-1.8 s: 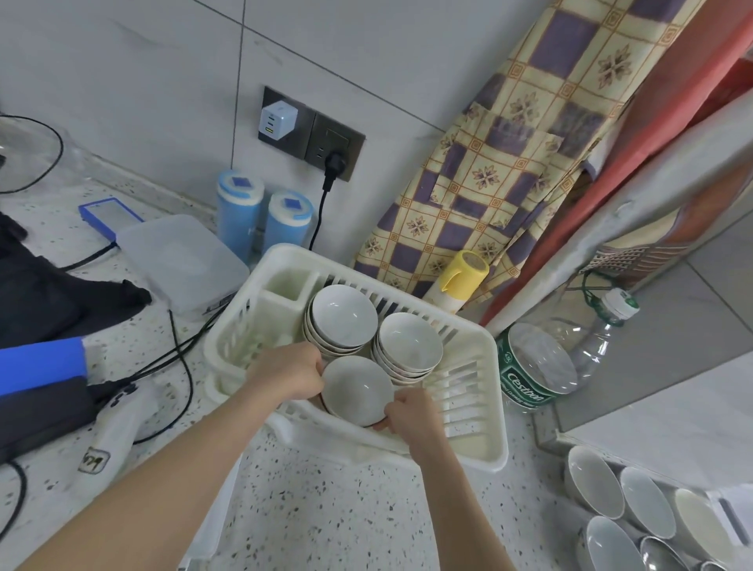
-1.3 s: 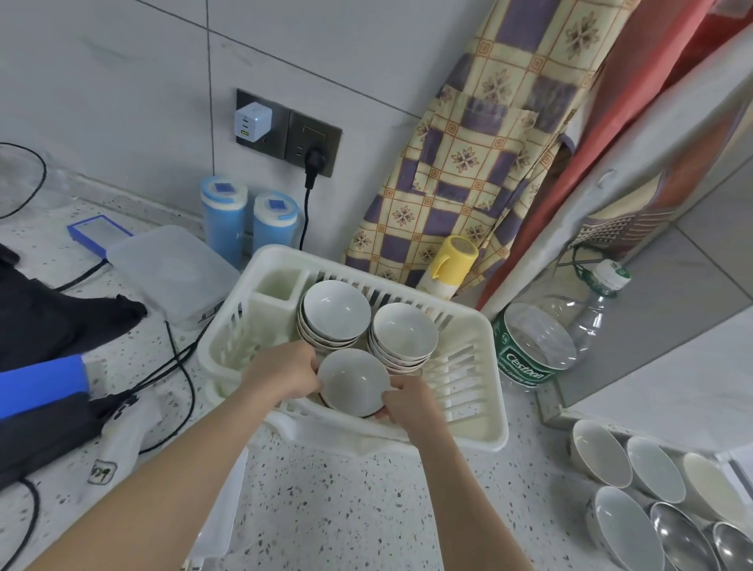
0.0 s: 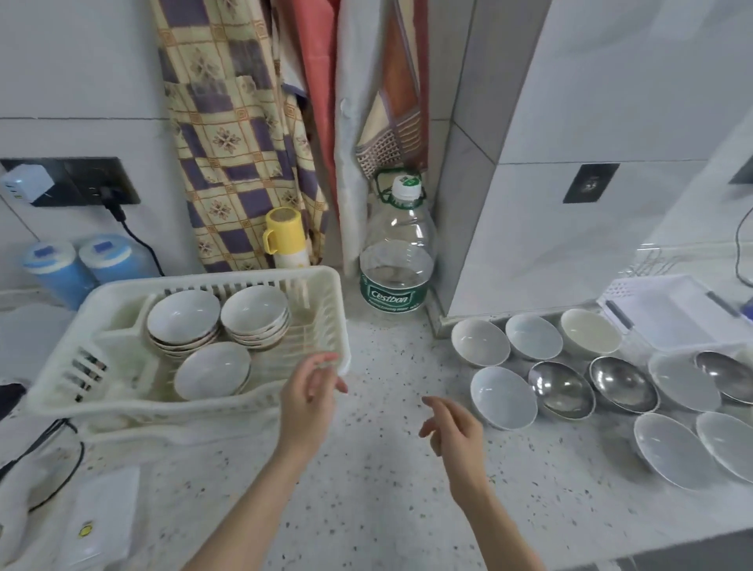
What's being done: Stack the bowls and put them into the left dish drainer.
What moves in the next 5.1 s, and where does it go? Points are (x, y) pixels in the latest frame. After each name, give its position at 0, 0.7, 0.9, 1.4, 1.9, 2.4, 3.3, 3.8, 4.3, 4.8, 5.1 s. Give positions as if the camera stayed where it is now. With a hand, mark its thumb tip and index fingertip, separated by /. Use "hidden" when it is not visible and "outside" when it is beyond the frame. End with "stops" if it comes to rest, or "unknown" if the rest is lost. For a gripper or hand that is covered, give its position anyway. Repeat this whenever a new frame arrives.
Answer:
white ceramic bowl: (504, 397) (499, 397) (493, 401) (415, 388) (404, 374) (266, 316) (121, 322) (144, 326) (151, 336) (175, 348) (193, 359)
off-white bowl with red pattern: (480, 341) (480, 341) (480, 341) (480, 341) (472, 349) (383, 300) (193, 366) (196, 369) (204, 371) (219, 378) hidden
left hand: (334, 367)/(341, 359) (482, 408)/(476, 404) (473, 417)/(471, 407) (397, 413)/(396, 401) (382, 402)/(388, 387) (238, 355)/(252, 350) (90, 354)/(102, 347) (105, 349)/(117, 343) (118, 354)/(127, 346) (138, 357)/(145, 357) (153, 363)/(157, 375)
right hand: (432, 402)/(419, 400) (544, 411)/(531, 402) (547, 407)/(533, 398) (481, 366)/(474, 379) (477, 378)/(473, 373) (395, 330)/(390, 327) (235, 350)/(217, 376) (236, 354)/(212, 383) (240, 356)/(233, 375) (237, 338)/(246, 344) (212, 348)/(220, 353)

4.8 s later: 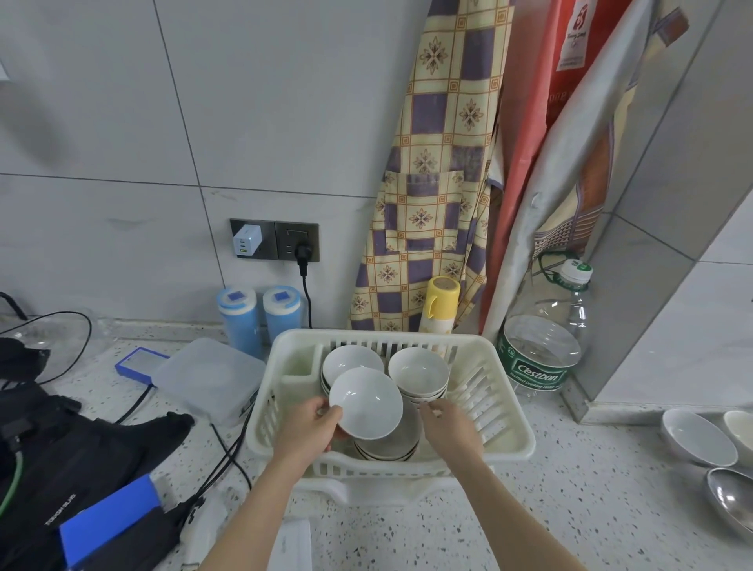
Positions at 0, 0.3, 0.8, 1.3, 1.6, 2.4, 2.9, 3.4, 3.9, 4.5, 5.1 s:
white ceramic bowl: (366, 403) (380, 416) (389, 419) (388, 420) (387, 422) (386, 421) (384, 422) (393, 424) stops
left hand: (335, 407)/(342, 407) (349, 415)/(345, 427) (366, 411)/(364, 421) (365, 419)/(360, 405) (363, 425)/(361, 406) (350, 422)/(341, 442) (344, 421)/(338, 439) (348, 406)/(342, 403) (373, 400)/(384, 394) (668, 433)/(667, 443) (676, 449)/(675, 454)
right hand: (421, 400)/(419, 406) (409, 407)/(403, 413) (423, 424)/(412, 412) (418, 422)/(411, 411) (420, 425)/(413, 411) (417, 403)/(419, 431) (419, 419)/(416, 436) (435, 410)/(441, 430) (470, 402)/(457, 396) (719, 467)/(704, 460) outside

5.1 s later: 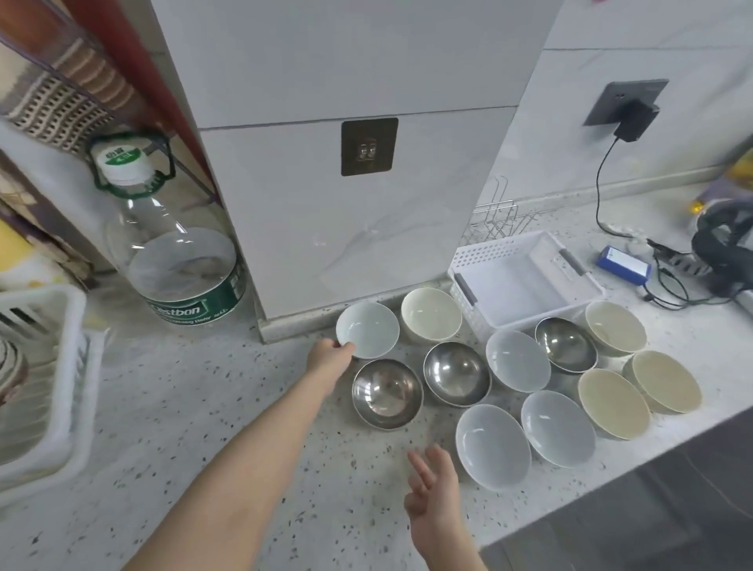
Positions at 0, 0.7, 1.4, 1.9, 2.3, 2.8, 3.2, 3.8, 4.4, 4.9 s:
pale bluish-white bowl: (367, 330) (320, 342) (59, 352) outside outside outside outside outside outside outside
grayish-white bowl: (493, 446) (488, 448) (238, 423) outside outside outside outside outside outside outside
left hand: (349, 348)/(351, 352) (299, 369)/(310, 372) (9, 404)/(27, 405) outside outside outside outside outside outside outside
right hand: (429, 446)/(420, 449) (460, 471)/(461, 468) (241, 468)/(248, 460) outside/(11, 399) outside/(25, 423) (9, 420)/(25, 415) (35, 422)/(57, 410) (26, 423)/(50, 426) outside (8, 417)/(5, 417)

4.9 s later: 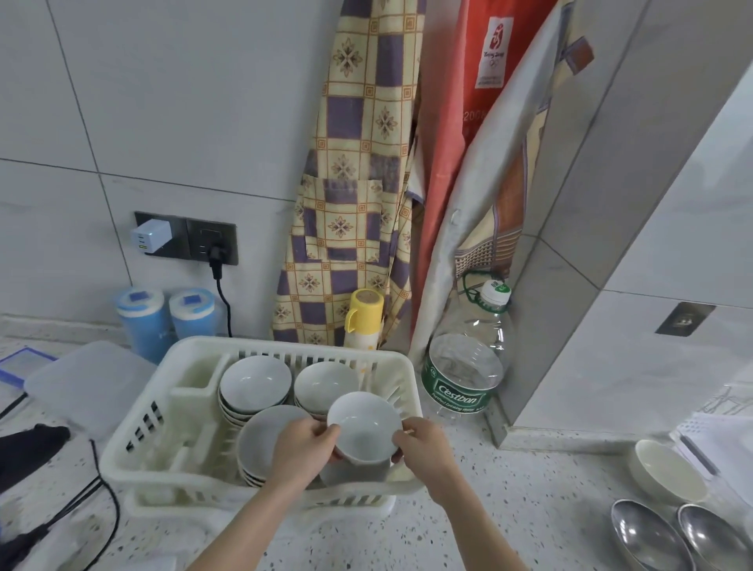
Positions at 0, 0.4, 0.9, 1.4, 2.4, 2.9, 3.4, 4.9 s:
pale bluish-white bowl: (364, 427) (362, 438) (355, 447) stops
left hand: (332, 428)/(338, 458) (339, 436)/(334, 429) (338, 472)/(333, 439) (334, 478)/(330, 498) (345, 483)/(344, 469) (410, 503)/(422, 490) outside outside
right hand: (399, 442)/(389, 441) (400, 448)/(397, 452) (391, 452)/(392, 456) (390, 458)/(389, 449) (386, 445)/(388, 470) (479, 487)/(460, 489) outside/(652, 566) outside

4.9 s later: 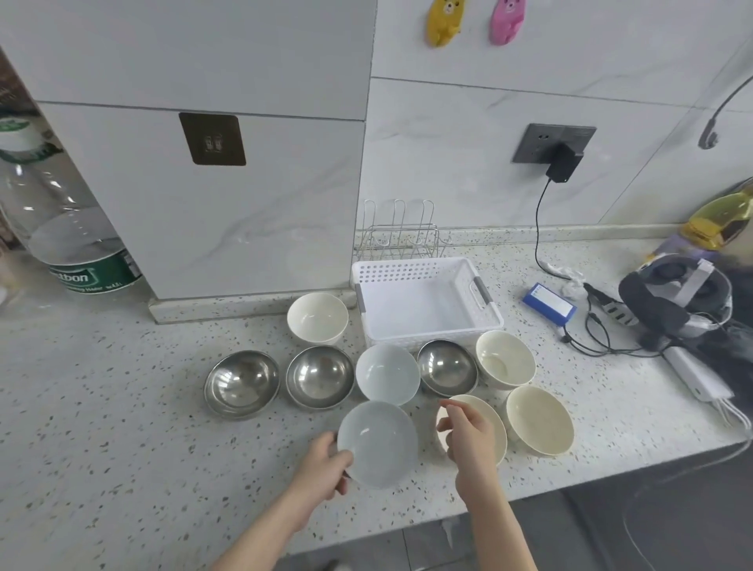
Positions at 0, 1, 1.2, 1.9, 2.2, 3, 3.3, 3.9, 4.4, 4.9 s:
white ceramic bowl: (378, 444) (242, 397) (175, 391) outside outside outside outside outside outside outside
pale bluish-white bowl: (387, 374) (388, 387) (378, 397) outside outside outside outside outside outside outside
left hand: (347, 460)/(352, 438) (224, 433)/(234, 413) (152, 426)/(167, 409) outside outside outside outside outside outside outside
right hand: (448, 409)/(437, 403) (396, 421)/(394, 415) (376, 437)/(383, 429) outside outside outside outside outside outside outside

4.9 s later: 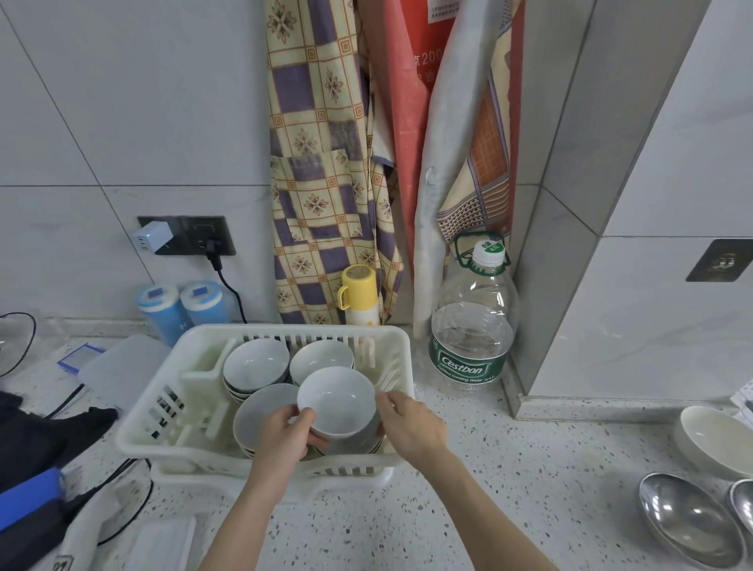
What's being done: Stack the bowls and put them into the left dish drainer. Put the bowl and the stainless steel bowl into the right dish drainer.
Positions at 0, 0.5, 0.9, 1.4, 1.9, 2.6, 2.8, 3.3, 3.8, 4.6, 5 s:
white ceramic bowl: (337, 403) (350, 413) (347, 419) (345, 419) (345, 412) (345, 412) hidden hidden hidden hidden hidden
left hand: (307, 415)/(319, 417) (319, 422)/(327, 400) (316, 425)/(322, 409) (320, 420)/(305, 400) (371, 430)/(373, 433) (716, 534)/(722, 547) outside outside outside outside outside
right hand: (378, 391)/(376, 410) (392, 417)/(392, 425) (390, 422)/(390, 430) (380, 410)/(382, 415) (510, 485)/(491, 475) outside outside outside outside outside outside

